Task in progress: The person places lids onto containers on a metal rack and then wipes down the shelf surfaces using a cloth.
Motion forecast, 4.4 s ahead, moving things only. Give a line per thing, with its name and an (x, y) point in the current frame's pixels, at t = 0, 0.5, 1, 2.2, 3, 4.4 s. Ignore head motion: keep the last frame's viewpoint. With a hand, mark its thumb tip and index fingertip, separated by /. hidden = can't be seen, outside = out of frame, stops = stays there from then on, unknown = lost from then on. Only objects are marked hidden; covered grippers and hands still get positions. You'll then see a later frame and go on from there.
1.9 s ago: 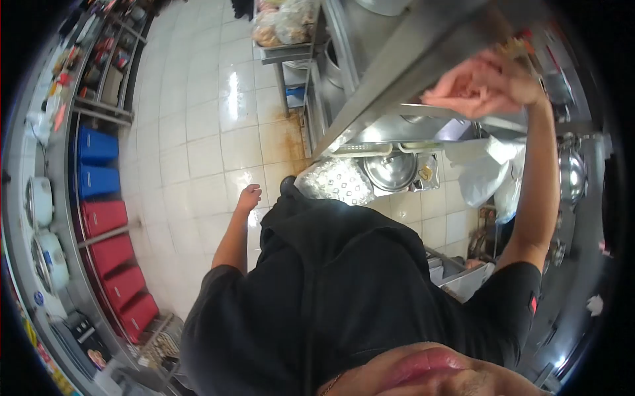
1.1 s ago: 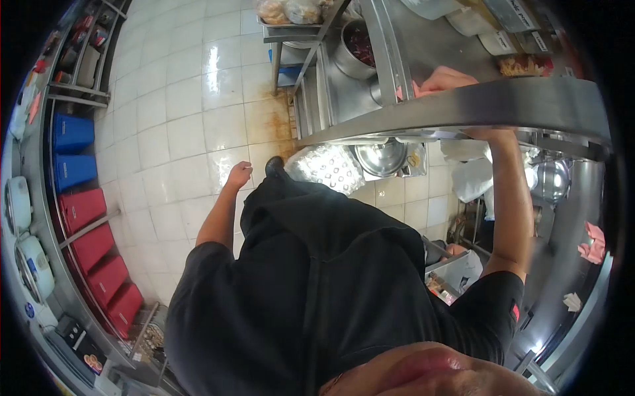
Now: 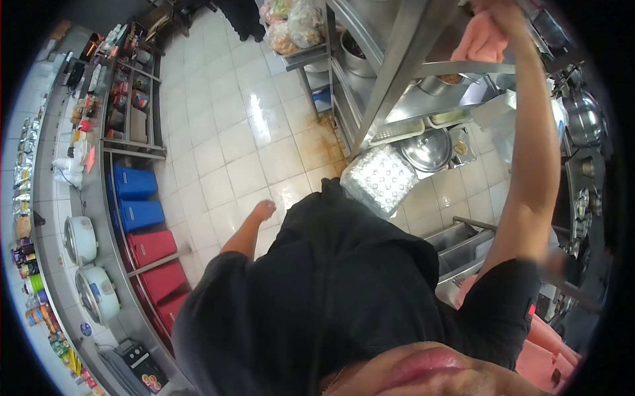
pink cloth: (481, 40) (442, 23) (446, 29) (384, 29) (433, 30) hidden
left hand: (275, 207)/(275, 209) (275, 172)/(277, 171) (255, 133)/(258, 133) (261, 154)/(264, 153) (257, 154)/(260, 154) (316, 102)/(320, 98)
right hand: outside (436, 22)/(431, 19) (449, 27)/(447, 17) (397, 29)/(383, 20) (433, 41)/(436, 31) (496, 51)/(497, 44)

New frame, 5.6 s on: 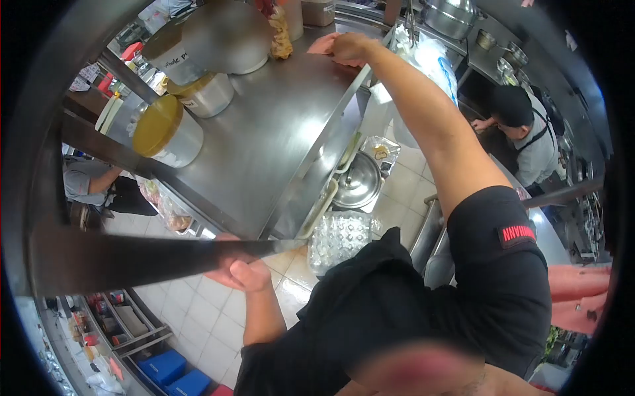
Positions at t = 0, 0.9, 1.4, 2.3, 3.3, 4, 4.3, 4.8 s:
pink cloth: (329, 49) (356, 44) (371, 42) (358, 46) (320, 49) (358, 41) (355, 33) (372, 39)

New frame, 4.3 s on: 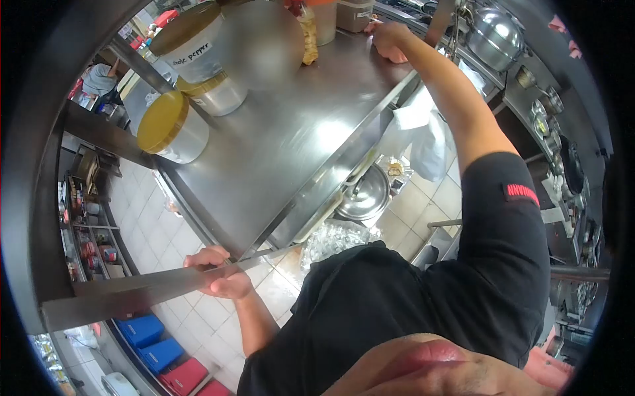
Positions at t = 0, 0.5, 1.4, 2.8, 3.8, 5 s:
pink cloth: (389, 49) (408, 57) (238, 237) (294, 95) (296, 109) (314, 105)
clear packet of orange-brown food: (308, 38) (308, 38) (308, 38) (308, 38) (308, 38) (362, 34)
right hand: (384, 55)/(377, 48) (418, 66)/(416, 59) (267, 245)/(262, 233) (266, 102)/(252, 96) (272, 111)/(244, 102) (383, 37)/(384, 26)

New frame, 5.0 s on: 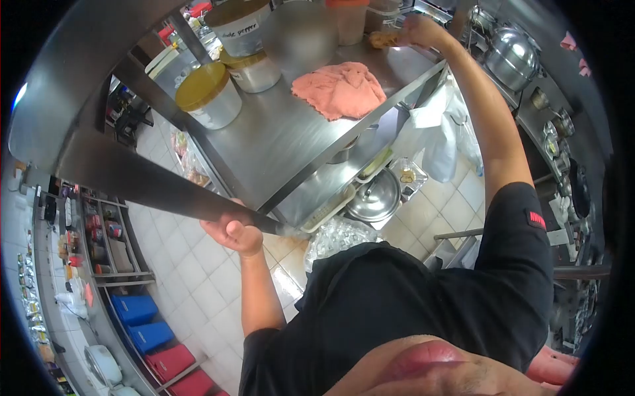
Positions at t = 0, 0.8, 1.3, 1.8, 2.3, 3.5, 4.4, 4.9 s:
pink cloth: (339, 90) (339, 90) (339, 90) (303, 120) (390, 68) (217, 182) (28, 192) outside
clear packet of orange-brown food: (386, 39) (367, 26) (376, 27) stops
left hand: (230, 229)/(210, 200) (231, 229)/(203, 198) (230, 228)/(209, 197) (230, 229)/(207, 197) (230, 230)/(209, 200) (235, 233)/(206, 212) (261, 318)/(256, 311) (237, 292)/(234, 287)
right hand: (404, 41)/(405, 32) (358, 36)/(362, 29) outside (318, 120)/(303, 104) (387, 77)/(383, 75) (205, 209)/(204, 193) unknown

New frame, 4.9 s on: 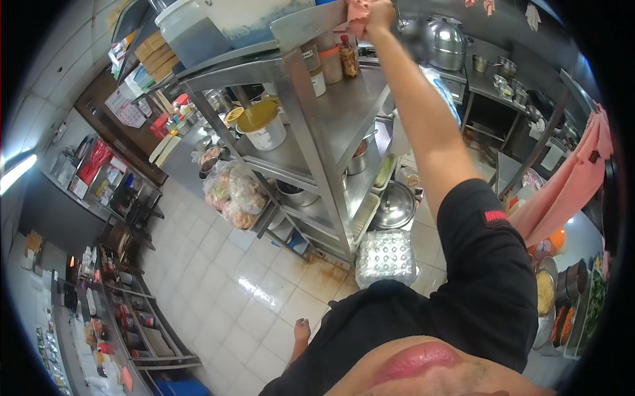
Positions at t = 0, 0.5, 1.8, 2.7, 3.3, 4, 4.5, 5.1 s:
pink cloth: (357, 17) (317, 23) (382, 22) (364, 35) (357, 84) (300, 213) (328, 239) (363, 280)
left hand: (308, 320)/(303, 318) (314, 287)/(310, 285) (316, 325)/(314, 322) (326, 341)/(322, 338) (321, 313)/(321, 313) (285, 320)/(286, 323) (293, 338)/(294, 337) (283, 330)/(286, 333)
right hand: outside (308, 26)/(311, 17) outside outside (323, 2)/outside (315, 191)/(304, 180) (333, 239)/(329, 238) (375, 271)/(370, 270)

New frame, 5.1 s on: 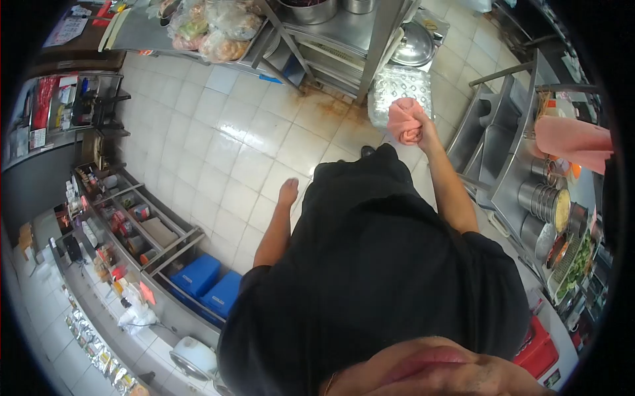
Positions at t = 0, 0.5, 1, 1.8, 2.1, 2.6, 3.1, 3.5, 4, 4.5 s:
pink cloth: (405, 120) (397, 51) (368, 55) (360, 61) (341, 91) (327, 73) (344, 80) (340, 76) (371, 52) (327, 20)
left hand: (295, 180)/(296, 183) (268, 151)/(268, 151) (226, 139)/(228, 140) (209, 98)/(212, 100) (211, 99)/(213, 101) (208, 115)/(210, 117) (206, 124)/(209, 127) (208, 115)/(211, 117) (210, 103)/(213, 106) (208, 106)/(210, 104)
right hand: (416, 111)/(408, 108) (426, 51)/(415, 40) (377, 48)/(384, 52) (374, 60)/(381, 63) (351, 88)/(351, 87) (301, 60)/(304, 59) (325, 67)/(332, 65) (332, 82)/(336, 79) (374, 36)/(380, 41) (362, 14)/(360, 11)

